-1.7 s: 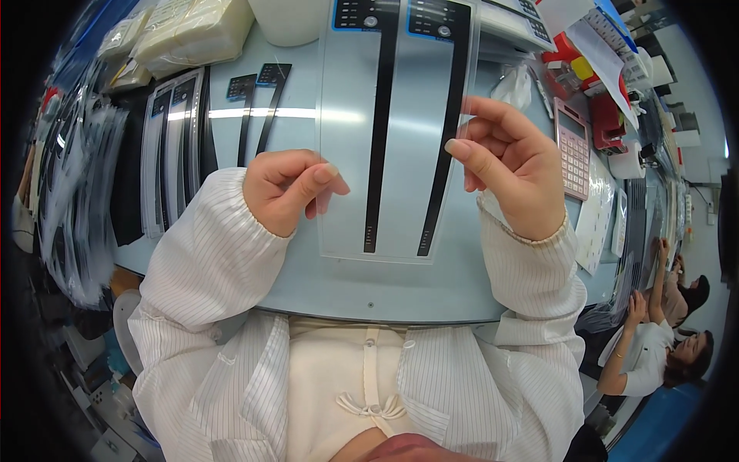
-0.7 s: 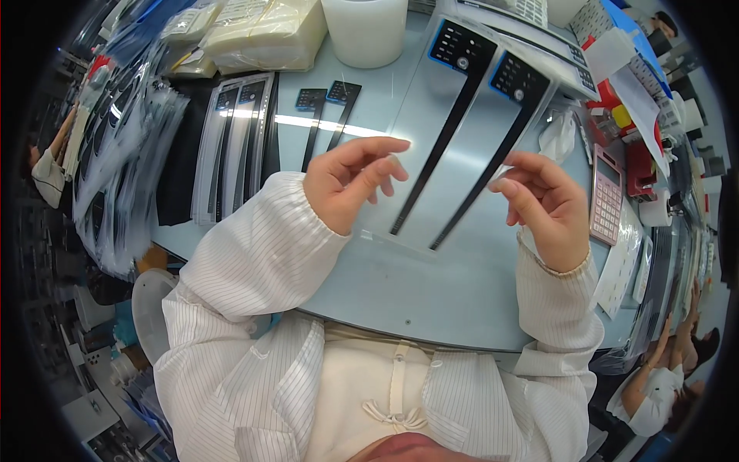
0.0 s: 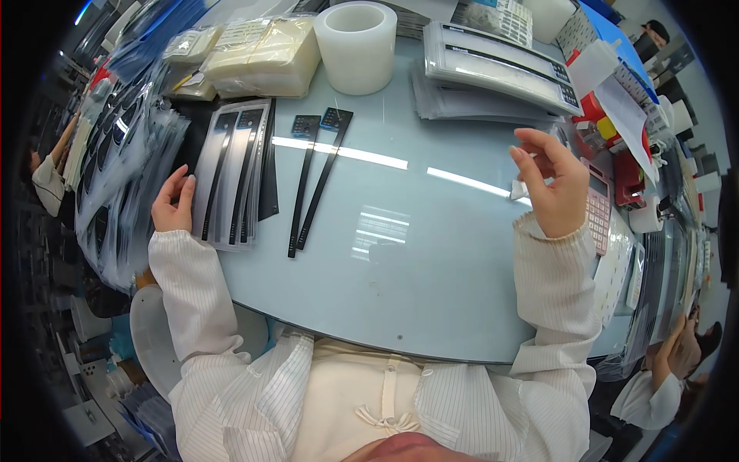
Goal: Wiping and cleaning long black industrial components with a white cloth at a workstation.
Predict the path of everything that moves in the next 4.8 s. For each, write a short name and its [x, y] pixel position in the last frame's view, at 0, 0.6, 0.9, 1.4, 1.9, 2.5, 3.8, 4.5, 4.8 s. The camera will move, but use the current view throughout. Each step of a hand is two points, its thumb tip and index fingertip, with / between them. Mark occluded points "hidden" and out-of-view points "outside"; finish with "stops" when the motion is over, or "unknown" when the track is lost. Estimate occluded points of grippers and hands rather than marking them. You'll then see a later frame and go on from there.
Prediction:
clear plastic backing sheet: [500, 64] [500, 64] [499, 60] [497, 61] [492, 58] [491, 60] [500, 71] [448, 263] [451, 204]
long black control panel strip: hidden hidden hidden hidden hidden hidden hidden [434, 261] [446, 202]
long black control panel strip: hidden hidden hidden hidden hidden hidden hidden [458, 275] [477, 225]
left hand: [187, 179]/[184, 166] [165, 204]/[162, 188] [221, 205]/[221, 177] [384, 242]/[394, 223] [397, 249]/[403, 242] [403, 252]/[403, 247] [399, 245]/[406, 240] [400, 244]/[426, 247] [392, 218]/[415, 209]
right hand: [519, 152]/[522, 134] [513, 98]/[523, 75] [525, 87]/[524, 79] [530, 78]/[531, 70] [539, 70]/[541, 66] [540, 84]/[549, 82] [540, 84]/[536, 70] [459, 230]/[441, 219] [528, 130]/[536, 95]

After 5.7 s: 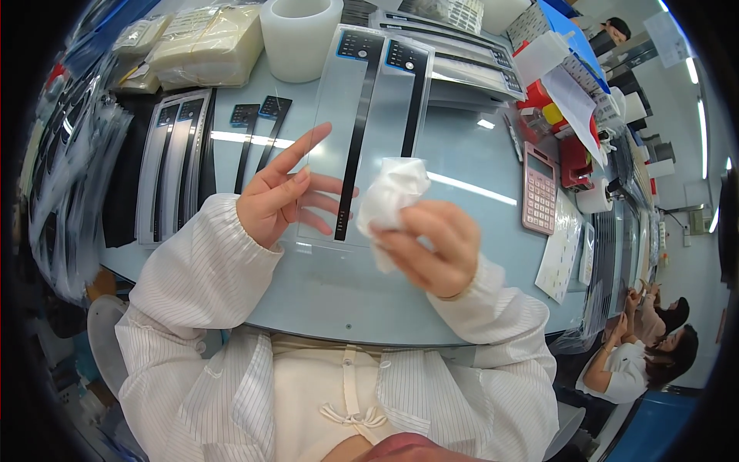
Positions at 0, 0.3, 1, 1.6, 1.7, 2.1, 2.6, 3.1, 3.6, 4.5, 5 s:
clear plastic backing sheet: [372, 139] [376, 150] [356, 130] [397, 169] [396, 172] [393, 215] [393, 230] [380, 199] [385, 165] [388, 198] [336, 117]
long black control panel strip: [358, 133] [368, 139] [337, 119] [395, 144] [399, 148] [379, 212] [388, 225] [365, 201] [383, 135] [375, 197] [323, 112]
long black control panel strip: [412, 125] [417, 135] [391, 122] [434, 173] [436, 175] [413, 243] [413, 253] [402, 228] [429, 156] [409, 225] [378, 112]
white cloth: [390, 199] [377, 204] [364, 210] [356, 211] [357, 206] [431, 147] [433, 144] [413, 138] [371, 178] [417, 136] [369, 225]
left hand: [304, 168]/[323, 131] [305, 176]/[326, 141] [288, 163]/[305, 124] [318, 191]/[337, 161] [315, 198]/[337, 169] [322, 214]/[349, 188] [328, 231]/[358, 204] [313, 206]/[340, 176] [304, 190]/[326, 160] [322, 212]/[347, 182] [281, 153]/[294, 115]
right hand: [398, 235]/[396, 223] [380, 241]/[389, 233] [370, 260]/[368, 248] [366, 262]/[355, 233] [363, 256]/[345, 220] [422, 186]/[416, 151] [437, 176]/[432, 138] [414, 193]/[403, 158] [390, 217]/[364, 196] [425, 190]/[406, 161] [396, 236]/[379, 222]

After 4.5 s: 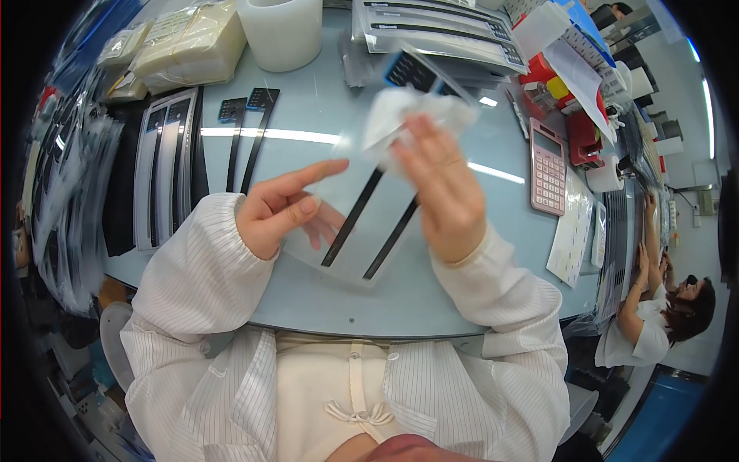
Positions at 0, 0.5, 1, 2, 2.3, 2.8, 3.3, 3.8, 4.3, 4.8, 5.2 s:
clear plastic backing sheet: [385, 185] [322, 103] [360, 116] [383, 171] [366, 221] [375, 237] [376, 236] [375, 232] [351, 179] [386, 144] [400, 146]
long black control panel strip: [371, 185] [309, 98] [345, 113] [375, 161] [359, 211] [367, 228] [369, 229] [378, 225] [348, 171] [369, 134] [379, 138]
long black control panel strip: [409, 213] [368, 93] [407, 116] [433, 159] [416, 209] [420, 232] [421, 232] [424, 231] [396, 164] [425, 145] [441, 153]
white cloth: [410, 115] [365, 216] [475, 134] stops
left hand: [315, 205]/[341, 171] [266, 146]/[279, 104] [286, 170]/[305, 121] [315, 205]/[328, 205] [330, 245]/[312, 262] [334, 263]/[310, 273] [337, 263]/[313, 273] [340, 255]/[318, 268] [315, 195]/[316, 214] [346, 254]/[352, 185] [346, 251]/[357, 180]
right hand: [424, 174]/[400, 144] [394, 226]/[374, 212] [493, 122]/[495, 105] [438, 174]/[436, 175] [416, 239]/[416, 232] [418, 270]/[416, 264] [419, 271]/[416, 266] [424, 269]/[413, 254] [389, 290]/[356, 253] [367, 247]/[351, 205] [366, 249]/[354, 204]

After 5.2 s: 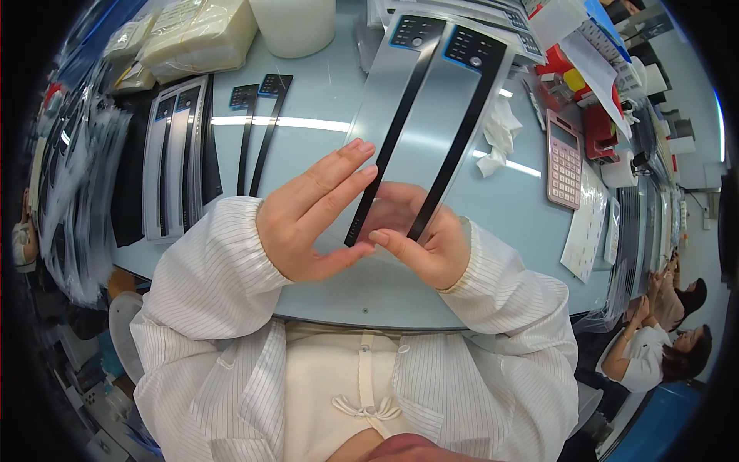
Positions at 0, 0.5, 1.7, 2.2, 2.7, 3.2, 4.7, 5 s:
clear plastic backing sheet: [418, 133] [423, 126] [514, 186] [490, 186] [497, 188] [509, 186] [463, 197] [501, 205]
long black control panel strip: [396, 125] [376, 123] [353, 194] [364, 203] stops
long black control panel strip: [460, 141] [457, 130] [559, 181] [536, 186] [527, 209] [529, 196] [431, 126] [409, 0]
left hand: [361, 239]/[374, 167] [297, 202]/[300, 193] [351, 108]/[335, 127] [378, 142]/[377, 120] [429, 287]/[472, 243] [420, 287]/[459, 244] [304, 132]/[307, 85] [167, 6]/outside
right hand: [382, 238]/[370, 192] [420, 219]/[419, 179] [501, 269]/[503, 231] [527, 239]/[492, 216] [472, 255]/[478, 206] [457, 269]/[470, 219] [485, 268]/[497, 259] [518, 276]/[528, 271]

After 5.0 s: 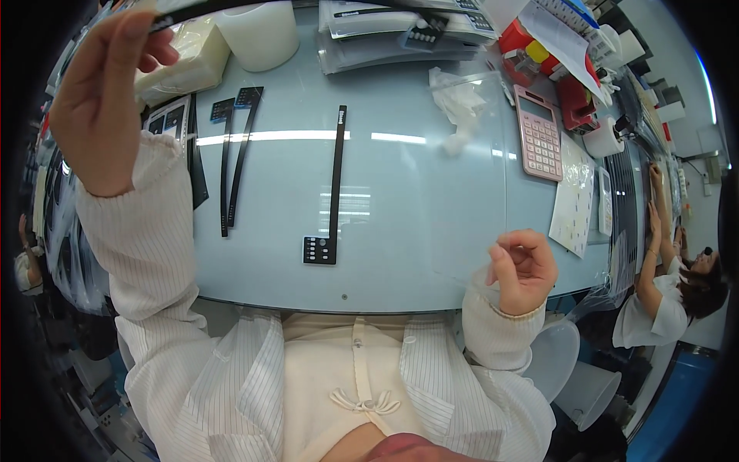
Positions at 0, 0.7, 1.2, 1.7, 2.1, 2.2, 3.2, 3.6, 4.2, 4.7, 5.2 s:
clear plastic backing sheet: [468, 179] [552, 187] [514, 172] [194, 242] [206, 346] [211, 338] hidden hidden hidden hidden hidden
long black control panel strip: [323, 2] [383, 187] [397, 199] stops
left hand: [143, 43]/[164, 17] [409, 87]/[378, 110] [402, 139]/[401, 128] [163, 295]/[172, 289] [181, 347]/[187, 351] [187, 338]/[192, 341] [192, 172]/[194, 172] [175, 164]/[176, 166] [149, 237]/[150, 240] [143, 291]/[144, 294] [171, 283]/[166, 284]
right hand: [497, 248]/[506, 241] [581, 255]/[581, 238] [547, 249]/[540, 234] [382, 283]/[378, 259] [389, 252]/[384, 236] [394, 247]/[388, 233] [463, 206]/[461, 200] [468, 192]/[465, 187] [459, 196]/[457, 189] [449, 194]/[447, 189] [442, 203]/[441, 196]

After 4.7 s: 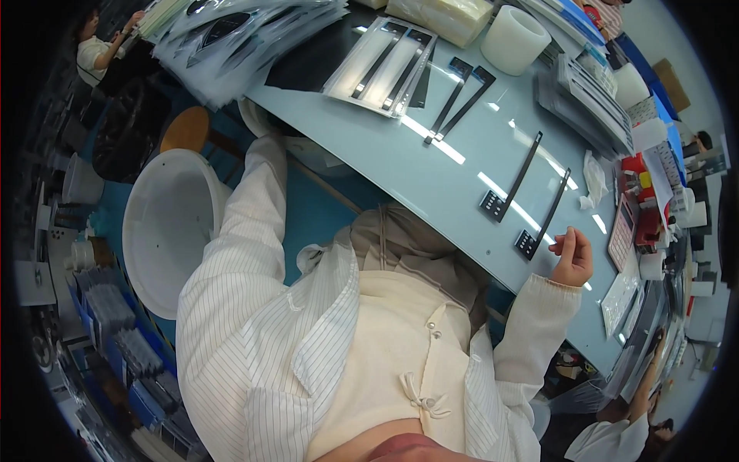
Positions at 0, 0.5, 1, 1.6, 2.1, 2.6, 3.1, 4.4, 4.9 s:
white cloth: [593, 180] [593, 180] [593, 180] [586, 175] [530, 144] [556, 161] [532, 151] [463, 228] [446, 231]
left hand: [215, 146]/[212, 150] [266, 156]/[260, 153] [460, 185]/[474, 171] [519, 135]/[544, 128] [520, 134]/[547, 117] [508, 133]/[546, 120] [509, 130]/[541, 114] [523, 161]/[547, 119] [528, 161]/[543, 114]
right hand: [571, 232]/[569, 229] [573, 231]/[573, 227] [541, 221]/[565, 182] [596, 185]/[592, 169] [547, 163]/[538, 146] [576, 161]/[567, 159] [545, 173]/[532, 152] [478, 257]/[476, 234] [457, 271]/[456, 248]

